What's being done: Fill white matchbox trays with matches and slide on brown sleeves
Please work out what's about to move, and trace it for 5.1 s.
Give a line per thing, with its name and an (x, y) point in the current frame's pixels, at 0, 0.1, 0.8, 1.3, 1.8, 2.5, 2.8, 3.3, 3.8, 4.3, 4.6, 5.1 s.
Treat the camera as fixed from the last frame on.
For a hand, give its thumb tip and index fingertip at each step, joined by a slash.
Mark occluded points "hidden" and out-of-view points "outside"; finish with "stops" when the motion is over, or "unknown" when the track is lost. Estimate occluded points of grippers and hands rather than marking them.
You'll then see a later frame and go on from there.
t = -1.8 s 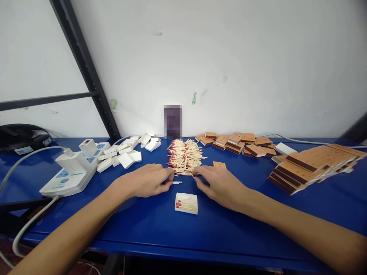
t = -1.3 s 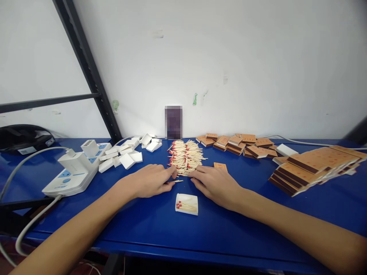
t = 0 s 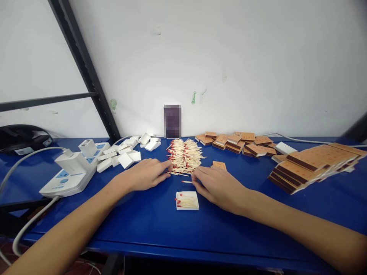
red-tipped match: hidden hidden hidden hidden hidden hidden hidden hidden hidden (197, 176) (198, 175) (193, 184)
left hand: (170, 174)/(168, 175) (170, 173)/(167, 175) (175, 191)/(173, 192) (181, 181)/(178, 183) (178, 180)/(176, 183) (179, 179)/(175, 183) (186, 189)/(181, 192) (190, 207)/(188, 198) (193, 213)/(192, 193) (193, 212)/(193, 195) (192, 211)/(188, 193) (193, 211)/(181, 188)
right hand: (195, 181)/(196, 185) (196, 185)/(197, 190) (193, 214)/(179, 208) (204, 175)/(200, 172) (203, 175)/(206, 178) (203, 178)/(205, 179) (203, 180)/(206, 184) (201, 180)/(204, 185) (198, 194)/(200, 196) (205, 175)/(207, 179) (205, 175)/(208, 180) (201, 189)/(203, 193)

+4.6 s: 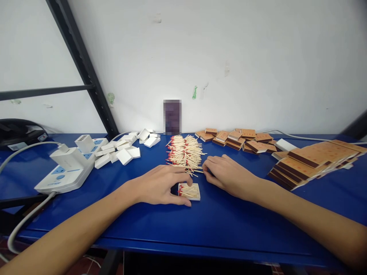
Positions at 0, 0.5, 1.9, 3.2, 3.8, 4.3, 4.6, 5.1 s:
white matchbox tray: (189, 192) (188, 190) (192, 197) (193, 198) stops
red-tipped match: (198, 172) (194, 180) hidden hidden hidden hidden hidden hidden
left hand: (193, 208)/(189, 189) (194, 207)/(181, 184) (189, 195)/(190, 192) (186, 177)/(186, 181) (183, 189)/(173, 193) (182, 187)/(174, 193) (182, 194)/(172, 193) (182, 197)/(178, 200)
right hand: (205, 171)/(208, 176) (202, 185)/(203, 189) (204, 173)/(206, 176) (201, 190)/(205, 196) (204, 196)/(206, 200) (197, 191)/(198, 194) (204, 176)/(199, 177) (200, 176)/(202, 179)

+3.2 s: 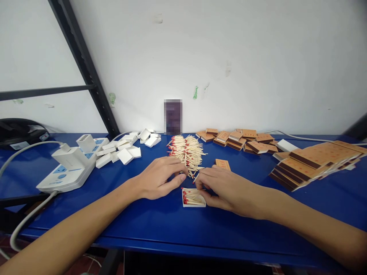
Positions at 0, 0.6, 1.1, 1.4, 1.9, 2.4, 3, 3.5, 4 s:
left hand: (187, 177)/(187, 181) (184, 188)/(174, 193) (183, 187)/(174, 193) (182, 194)/(173, 193) (183, 197)/(178, 200) (183, 172)/(186, 171) (187, 170)/(188, 172) (195, 193)/(197, 193) (174, 174)/(176, 174)
right hand: (202, 190)/(205, 196) (205, 196)/(207, 200) (197, 191)/(198, 194) (205, 176)/(200, 177) (201, 176)/(203, 179) (201, 179)/(201, 184) (194, 180)/(200, 184) (201, 181)/(204, 184) (198, 192)/(205, 192)

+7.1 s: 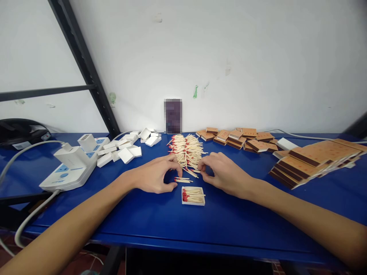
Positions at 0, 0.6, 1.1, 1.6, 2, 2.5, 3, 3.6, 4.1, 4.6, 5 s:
small bunch of red-tipped matches: (183, 180) (181, 181) (193, 194) hidden hidden hidden hidden hidden hidden hidden hidden
small bunch of red-tipped matches: hidden hidden hidden hidden hidden (193, 173) (193, 173) (188, 184) (176, 184) (180, 177) (188, 182)
left hand: (176, 185)/(181, 179) (173, 182)/(172, 184) (190, 200)/(190, 198) (189, 183)/(188, 182) (201, 200)/(210, 202) (191, 176)/(197, 174) (186, 172)/(190, 170) (189, 184)/(187, 185) (170, 186)/(170, 186) (173, 184)/(176, 183) (189, 182)/(192, 184)
right hand: (204, 172)/(202, 173) (203, 178)/(202, 181) (206, 180)/(205, 183) (208, 177)/(203, 177) (203, 178)/(206, 181) (208, 172)/(212, 177) (210, 171)/(208, 175) (204, 176)/(205, 180) (198, 193)/(198, 192) (201, 202)/(201, 195) (199, 202)/(198, 187)

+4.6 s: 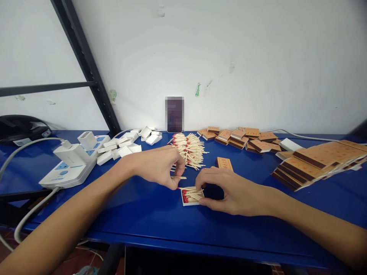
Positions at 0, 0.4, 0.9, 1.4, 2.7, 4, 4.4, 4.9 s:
white matchbox tray: (193, 196) (193, 195) (192, 194) (194, 192) (196, 184) (194, 185) (196, 186) (197, 188)
small bunch of red-tipped matches: (180, 177) (188, 182) hidden hidden hidden hidden hidden hidden
left hand: (173, 183)/(176, 182) (190, 182)/(192, 184) (173, 178)/(171, 181) (192, 179)/(186, 182) (180, 178)/(168, 171) (161, 162)/(160, 161) (169, 174)/(167, 175) (170, 173)/(171, 174)
right hand: (201, 202)/(201, 195) (199, 202)/(198, 187) (200, 202)/(196, 194) (200, 197)/(200, 190) (204, 192)/(200, 185) (198, 184)/(193, 184) (199, 183)/(189, 184) (196, 196)/(187, 185)

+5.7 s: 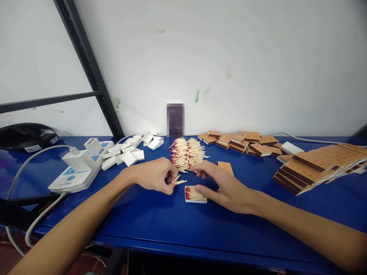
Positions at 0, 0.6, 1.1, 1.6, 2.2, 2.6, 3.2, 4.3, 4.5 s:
small bunch of red-tipped matches: (179, 183) (198, 192) hidden hidden hidden hidden hidden hidden hidden
red-tipped match: hidden hidden hidden (181, 173) (187, 178) (192, 179) (187, 182) hidden hidden
red-tipped match: hidden hidden hidden hidden (194, 171) (194, 173) (200, 184) hidden hidden
left hand: (170, 189)/(169, 187) (194, 198)/(192, 192) (173, 162)/(172, 167) (174, 172)/(175, 173) (182, 175)/(184, 176) (185, 178)/(185, 179) (183, 181)/(182, 183) (196, 202)/(199, 186) (197, 201)/(194, 189)
right hand: (197, 188)/(190, 175) (206, 195)/(198, 187) (202, 206)/(188, 196) (200, 189)/(192, 181) (199, 172)/(200, 180) (200, 174)/(198, 179) (205, 180)/(209, 185) (207, 188)/(210, 186) (204, 193)/(208, 197)

